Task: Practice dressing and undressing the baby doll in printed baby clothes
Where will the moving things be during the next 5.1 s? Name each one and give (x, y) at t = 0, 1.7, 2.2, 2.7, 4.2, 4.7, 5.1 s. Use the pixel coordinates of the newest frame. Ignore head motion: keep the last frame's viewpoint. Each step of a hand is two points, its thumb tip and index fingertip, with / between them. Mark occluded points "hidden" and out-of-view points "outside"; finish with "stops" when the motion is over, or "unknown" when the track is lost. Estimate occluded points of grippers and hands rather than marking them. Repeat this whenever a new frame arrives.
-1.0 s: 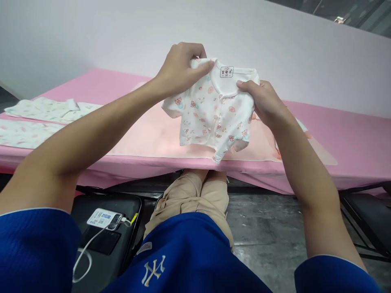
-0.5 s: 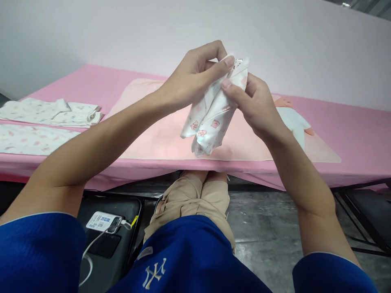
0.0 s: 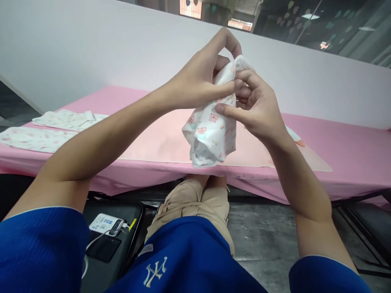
white baby shirt with pink print: (214, 122) (64, 143) stops
white baby shirt with green print: (70, 119) (70, 119) (70, 120) (100, 84) (204, 139) (205, 136) (206, 133)
left hand: (237, 85)/(236, 68) (57, 120)/(46, 115) (68, 119)/(61, 124) (127, 82)/(128, 87) (186, 121)/(180, 121) (181, 120)/(178, 120) (186, 119)/(187, 114)

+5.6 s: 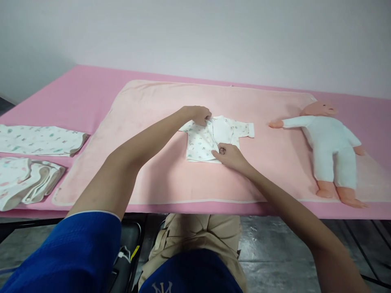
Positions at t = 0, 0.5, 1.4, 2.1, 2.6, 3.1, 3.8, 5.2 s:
left hand: (202, 125)/(205, 122) (192, 115)/(195, 111) (193, 119)/(192, 114) (234, 130)/(223, 124) (227, 134)/(216, 126) (219, 129)/(214, 128) (236, 124)/(237, 123) (239, 135)/(238, 124)
right hand: (213, 153)/(225, 154) (190, 142)/(194, 143) (182, 163)/(172, 155) (216, 155)/(217, 157) (220, 163)/(214, 159) (219, 159)/(222, 158) (266, 158)/(267, 155) unknown

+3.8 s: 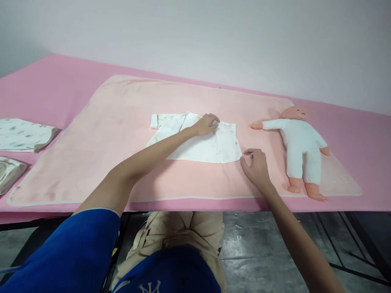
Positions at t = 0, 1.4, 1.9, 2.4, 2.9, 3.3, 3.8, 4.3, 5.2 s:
white baby shirt with green print: (197, 142) (196, 140) (196, 138) (196, 138) (196, 138) (179, 143) (181, 142) (179, 140) (167, 136)
baby doll: (301, 138) (301, 138) (300, 139) (268, 130) (200, 131) (196, 134) (206, 133) (207, 135) (189, 131)
left hand: (218, 124)/(220, 123) (222, 135)/(222, 125) (266, 129)/(266, 124) (233, 115)/(229, 113) (169, 120)/(168, 115) (174, 138)/(173, 137) (184, 129)/(179, 125) (172, 111)/(170, 115) (175, 106)/(173, 107)

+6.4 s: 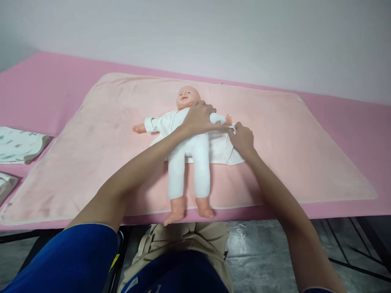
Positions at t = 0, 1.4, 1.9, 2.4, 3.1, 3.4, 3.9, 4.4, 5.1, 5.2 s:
white baby shirt with green print: (217, 145) (191, 126) (195, 132) (195, 129) (192, 130) stops
baby doll: (191, 138) (190, 146) (195, 142) (194, 138) (193, 141) stops
left hand: (220, 124)/(211, 124) (185, 137)/(185, 136) (165, 133)/(160, 120) (149, 122)/(154, 117) (153, 137)/(153, 127) (178, 152)/(174, 146) (181, 160)/(177, 152) (190, 153)/(189, 149) (197, 158)/(195, 156) (193, 151)/(190, 147)
right hand: (233, 130)/(234, 131) (206, 140)/(207, 142) (225, 140)/(231, 127) (240, 138)/(239, 123) (227, 150)/(229, 143) (214, 158)/(219, 159) (214, 160)/(218, 155) (203, 158)/(201, 155) (203, 162)/(210, 162) (205, 156)/(209, 156)

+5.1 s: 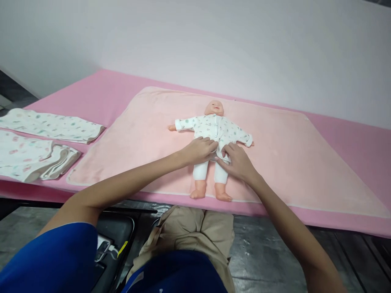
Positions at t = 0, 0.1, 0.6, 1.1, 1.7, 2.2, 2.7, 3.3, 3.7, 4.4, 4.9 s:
white baby shirt with green print: (214, 132) (214, 131) (213, 138) (213, 130) (192, 134) (193, 137) (194, 123) (195, 130) stops
white baby pants with green print: (52, 125) (52, 125) (52, 125) (52, 125) (52, 125) (52, 125) (52, 125) (46, 125) (32, 130) outside (233, 283)
left hand: (214, 154)/(212, 152) (212, 147)/(210, 144) (210, 116)/(212, 116) (210, 157)/(210, 149) (180, 129)/(175, 122) (199, 124)/(202, 115) (203, 137)/(206, 120) (119, 131)/(86, 120) (99, 119)/(66, 116) outside/(248, 285) (237, 288)/(244, 259)
right hand: (219, 156)/(225, 157) (222, 151)/(225, 152) (222, 121)/(221, 118) (215, 159)/(218, 154) (253, 151)/(257, 142) (234, 128)/(233, 120) (231, 135)/(232, 121) (231, 229)/(224, 226) (218, 265)/(210, 269) (235, 281)/(224, 265) (210, 258)/(202, 249)

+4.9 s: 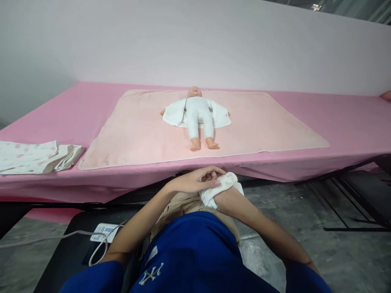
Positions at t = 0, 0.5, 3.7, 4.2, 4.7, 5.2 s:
white baby pants with green print: (221, 187) (216, 186) (195, 74) (198, 74) (203, 69) (208, 71)
left hand: (222, 182)/(227, 175) (215, 162)/(213, 163) (201, 50)/(200, 73) (199, 58)/(201, 68) (203, 67)/(204, 70) (204, 64)/(209, 73)
right hand: (208, 192)/(202, 191) (208, 209)/(205, 202) (197, 88)/(192, 87) (200, 74)/(196, 77) (207, 77)/(201, 76) (212, 82)/(208, 80)

